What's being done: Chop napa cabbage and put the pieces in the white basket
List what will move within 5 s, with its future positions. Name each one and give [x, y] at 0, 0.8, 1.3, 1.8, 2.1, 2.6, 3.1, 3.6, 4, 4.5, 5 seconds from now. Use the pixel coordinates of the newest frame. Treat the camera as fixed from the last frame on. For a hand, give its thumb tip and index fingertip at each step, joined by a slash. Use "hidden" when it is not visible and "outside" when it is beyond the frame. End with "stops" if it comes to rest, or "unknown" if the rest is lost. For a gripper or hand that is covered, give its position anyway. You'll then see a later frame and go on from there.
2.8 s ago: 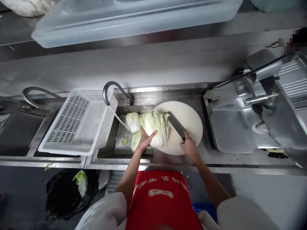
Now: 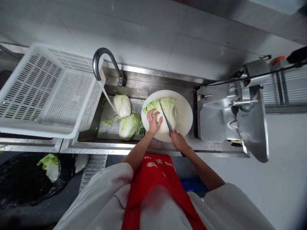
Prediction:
cleaver with black handle: [167, 121] [164, 129] [173, 133] [173, 131] [173, 131] [173, 132] [174, 133] [174, 133] [174, 132] [154, 131] [151, 130]
napa cabbage, main piece: [161, 114] [154, 121] [152, 121] [150, 122] [151, 121] [150, 122] stops
left hand: [161, 118]/[160, 115] [156, 117]/[149, 112] unknown
right hand: [171, 135]/[172, 136] [173, 149]/[171, 148] [181, 145]/[181, 147] [180, 144]/[181, 145] [180, 146]/[180, 146] [179, 146]/[180, 147] [179, 146]/[179, 147] [178, 146]/[179, 148] [180, 148]/[181, 150] [160, 142]/[161, 146] [155, 140]/[156, 144]

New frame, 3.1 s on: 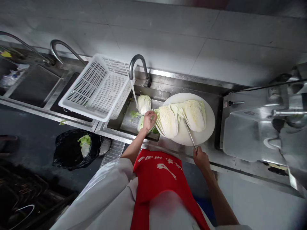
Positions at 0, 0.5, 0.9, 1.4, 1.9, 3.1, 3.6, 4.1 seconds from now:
cleaver with black handle: [191, 136] [191, 137] [191, 135] [169, 128] [166, 127] [192, 129] [213, 150] [217, 149]
right hand: [195, 150]/[195, 152] [194, 150]/[194, 152] [196, 152]/[196, 155] [174, 139]/[175, 144] [170, 137]/[170, 141] [193, 143]/[198, 153] [212, 163]/[211, 169] [216, 165]/[214, 170]

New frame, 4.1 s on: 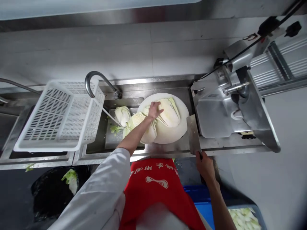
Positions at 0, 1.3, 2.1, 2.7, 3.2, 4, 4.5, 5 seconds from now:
cleaver with black handle: [194, 137] [190, 126] [189, 125] stops
left hand: [162, 110]/[160, 104] [173, 110]/[171, 106] [173, 107]/[171, 106] [167, 102]/[168, 102] [169, 104]/[169, 102] [166, 102]/[166, 99] [157, 86]/[154, 85] [172, 105]/[171, 106]
right hand: [197, 153]/[197, 158] [194, 140]/[194, 142] [193, 138]/[193, 141] stops

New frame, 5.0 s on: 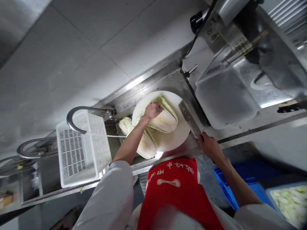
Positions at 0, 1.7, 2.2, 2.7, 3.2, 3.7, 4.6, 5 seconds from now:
cleaver with black handle: [190, 120] hidden [176, 137] [175, 137] [161, 138] [161, 133] [159, 128] [156, 129]
napa cabbage, main piece: [145, 144] [145, 144] [145, 144] [144, 135] [144, 133] stops

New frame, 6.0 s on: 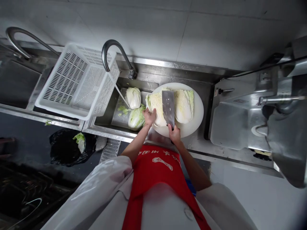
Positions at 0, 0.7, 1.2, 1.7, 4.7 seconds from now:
cleaver with black handle: [168, 110] [166, 111] [161, 111] [162, 111] [195, 117]
left hand: [155, 109]/[150, 106] [156, 113]/[152, 106] [163, 124]/[153, 112] [164, 125]/[153, 111] [163, 110]/[149, 106]
right hand: [169, 123]/[169, 126] [167, 125]/[167, 127] stops

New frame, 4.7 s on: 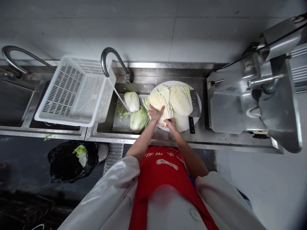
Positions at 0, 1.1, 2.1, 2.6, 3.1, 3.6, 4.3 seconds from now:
large pale cabbage leaf: hidden hidden hidden [176, 114] [112, 155] hidden hidden
left hand: [164, 106]/[150, 105] [168, 112]/[154, 101] [169, 111]/[155, 101] [160, 116]/[160, 113] [120, 155]/[121, 152] unknown

